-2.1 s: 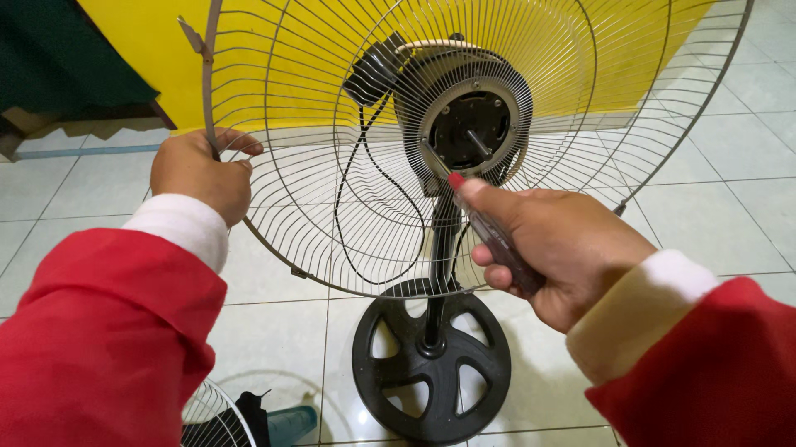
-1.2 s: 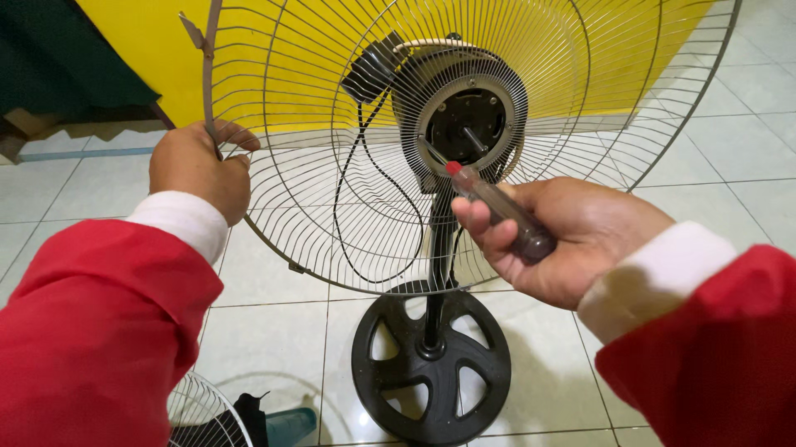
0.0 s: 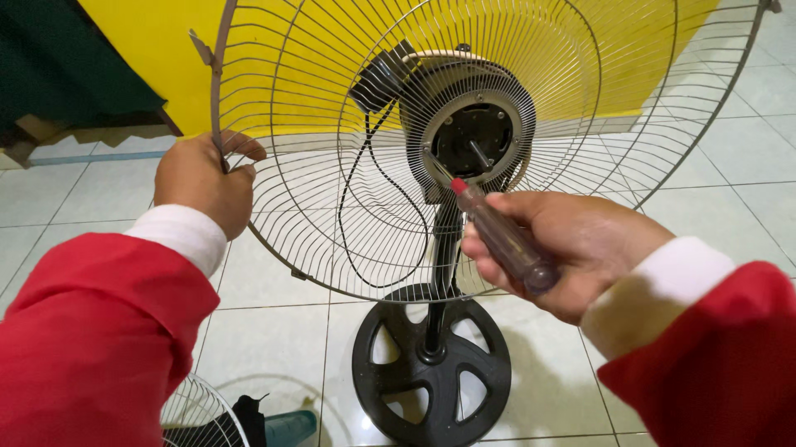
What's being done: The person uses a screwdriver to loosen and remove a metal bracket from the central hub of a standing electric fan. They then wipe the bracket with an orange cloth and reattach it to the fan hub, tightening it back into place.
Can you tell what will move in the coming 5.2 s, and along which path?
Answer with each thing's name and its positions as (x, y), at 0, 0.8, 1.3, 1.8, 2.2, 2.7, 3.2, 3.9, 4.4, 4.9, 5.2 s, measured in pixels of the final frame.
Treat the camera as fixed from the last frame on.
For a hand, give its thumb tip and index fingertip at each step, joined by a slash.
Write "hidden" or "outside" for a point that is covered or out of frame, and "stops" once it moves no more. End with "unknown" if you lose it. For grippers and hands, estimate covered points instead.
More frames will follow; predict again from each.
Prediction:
left hand: (250, 172)/(255, 160) (250, 170)/(259, 159) (253, 168)/(259, 156) (250, 174)/(256, 162) (253, 172)/(259, 159) (256, 174)/(262, 161) (257, 182)/(263, 154) (247, 175)/(272, 156) (245, 183)/(267, 163) (255, 181)/(280, 161) (254, 184)/(279, 164)
right hand: (518, 206)/(496, 222) (470, 184)/(462, 205) (496, 198)/(473, 205) (477, 210)/(478, 232) (499, 195)/(472, 210) (513, 201)/(486, 219) (484, 217)/(481, 227) (505, 201)/(477, 211) (486, 234)/(508, 221) (484, 196)/(474, 217) (487, 236)/(495, 231)

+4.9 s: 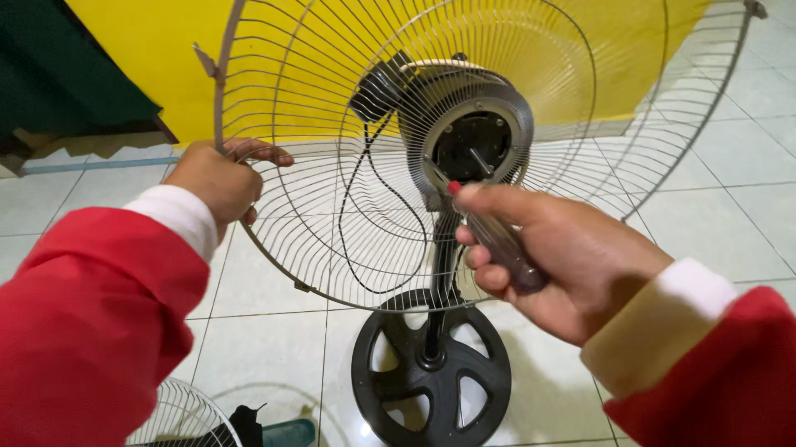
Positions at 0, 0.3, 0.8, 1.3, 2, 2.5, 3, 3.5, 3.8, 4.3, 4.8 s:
left hand: (255, 184)/(280, 165) (254, 188)/(279, 168) (252, 186)/(279, 162) (250, 190)/(281, 169) (251, 196)/(284, 177) (243, 198)/(282, 175) (248, 194)/(282, 173) stops
right hand: (482, 198)/(472, 219) (485, 237)/(493, 232) (487, 210)/(475, 230) (491, 222)/(477, 236) (486, 243)/(500, 242) (470, 214)/(473, 229) (486, 203)/(465, 218) (491, 245)/(496, 238) (490, 217)/(479, 235) (489, 245)/(496, 254) (492, 216)/(477, 241)

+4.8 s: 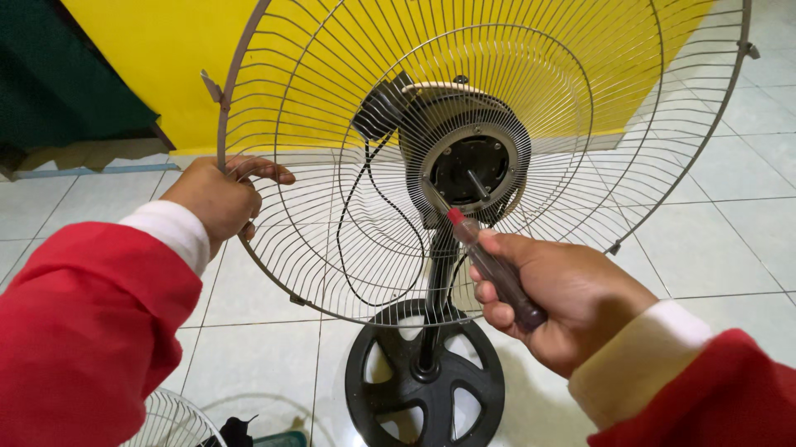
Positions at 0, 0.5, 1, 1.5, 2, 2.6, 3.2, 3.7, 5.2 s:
screwdriver with translucent handle and red collar: (483, 255) (490, 249) (504, 279) (507, 288) (503, 287) (501, 287) (499, 290) (496, 284) (492, 291)
black standing fan with wire rear guard: (470, 170) (468, 174) (452, 167) (458, 174) stops
left hand: (254, 205)/(286, 185) (269, 193)/(234, 187) (424, 191)/(428, 198) (446, 190)/(425, 202) (432, 230)/(440, 226) (442, 236)/(441, 220) (451, 238)/(454, 235) (453, 239)/(457, 245) (436, 208)/(434, 215)
right hand: (494, 233)/(479, 258) (493, 236)/(492, 261) (500, 300)/(507, 302) (499, 299)/(509, 308) (495, 298)/(504, 309) (493, 296)/(500, 304) stops

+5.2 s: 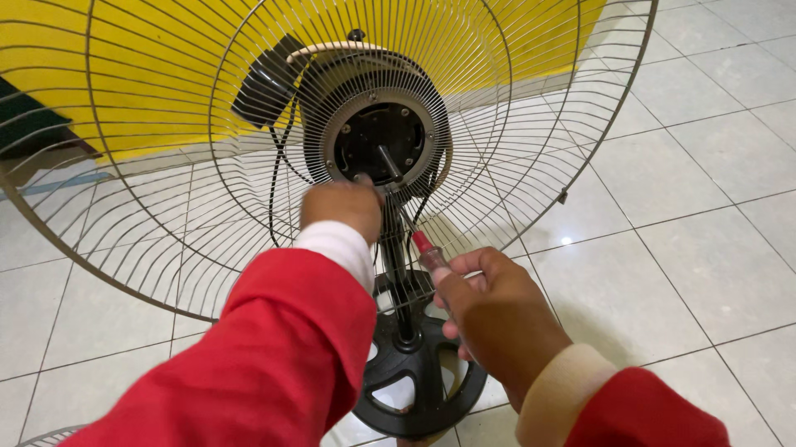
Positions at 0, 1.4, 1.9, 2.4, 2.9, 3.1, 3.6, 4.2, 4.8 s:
screwdriver with translucent handle and red collar: (435, 266) (443, 278) (447, 280) (448, 270) (478, 237) (481, 228) (479, 229) (482, 228) (482, 222)
black standing fan with wire rear guard: (379, 145) (384, 146) (385, 148) (384, 155) (372, 150) (374, 151) (374, 154) (368, 159) (370, 161)
left hand: (373, 184)/(375, 190) (410, 168)/(401, 201) (409, 172)/(399, 201) (407, 175)/(374, 180) (391, 158)/(362, 171) (392, 161)/(363, 173) (393, 168)/(366, 179) (385, 175)/(360, 186) (387, 177)/(362, 188)
right hand: (436, 271)/(445, 281) (460, 253)/(447, 280) (449, 256)/(442, 276) (441, 264)/(449, 287) (470, 240)/(480, 263) (474, 230)/(485, 252) (465, 248)/(483, 253) (500, 193)/(468, 223) (482, 222)/(481, 228)

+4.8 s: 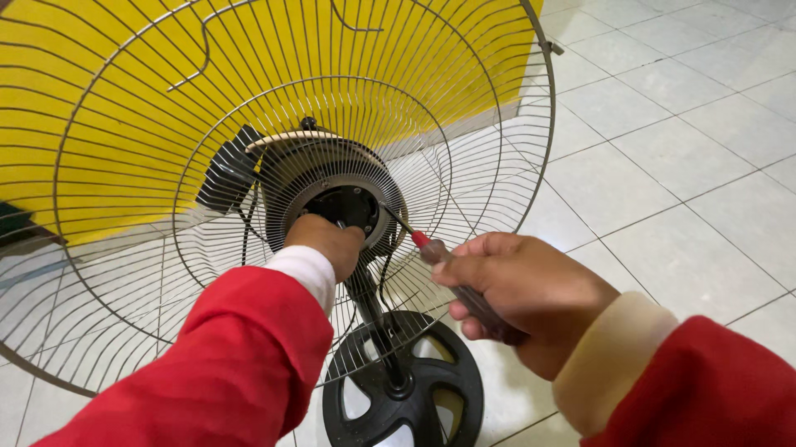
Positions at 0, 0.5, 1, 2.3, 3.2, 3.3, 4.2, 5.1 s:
screwdriver with translucent handle and red collar: (448, 269) (448, 273) (450, 265) (449, 265) (396, 256) (398, 252) (392, 255) (400, 265)
left hand: (357, 233)/(335, 245) (357, 234)/(337, 247) (356, 237)/(336, 251) (358, 236)/(336, 247) (351, 235)/(348, 263) (353, 235)/(349, 264) (357, 236)/(353, 269) (360, 236)/(355, 267)
right hand: (447, 270)/(449, 274) (450, 278)/(459, 276) (447, 283)/(459, 281) (447, 248)/(453, 267) (402, 279)/(416, 270) (403, 271)/(415, 265) (405, 277)/(420, 275) (423, 232)/(380, 270)

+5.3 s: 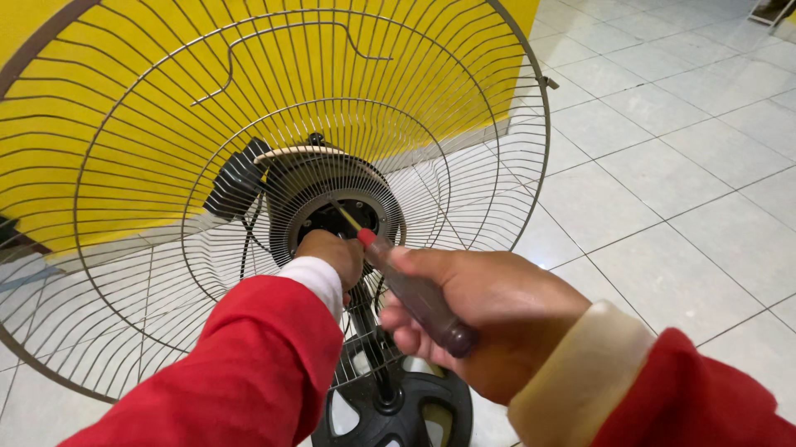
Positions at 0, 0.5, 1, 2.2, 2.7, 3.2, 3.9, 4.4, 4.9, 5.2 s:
screwdriver with translucent handle and red collar: (399, 274) (387, 277) (380, 285) (387, 270) (390, 280) (396, 291) (416, 315) (357, 374) outside outside
small silver screw: (331, 197) (332, 197) (335, 198) (338, 198) (336, 205) (339, 208) (367, 204) (304, 237) (208, 316) (158, 380)
left hand: (358, 244)/(352, 273) (359, 247)/(353, 276) (358, 247)/(352, 275) (359, 253)/(357, 280) (361, 262)/(361, 286) (367, 260)/(369, 282) (323, 274)/(338, 252) (251, 313)/(275, 284) (135, 384)/(154, 363) outside
right hand: (414, 262)/(394, 287) (384, 248)/(377, 279) (372, 261)/(384, 275) (386, 236)/(373, 256) (392, 247)/(385, 277) (398, 261)/(394, 288) (421, 297)/(414, 316) (364, 367)/(350, 359) outside/(274, 442) outside

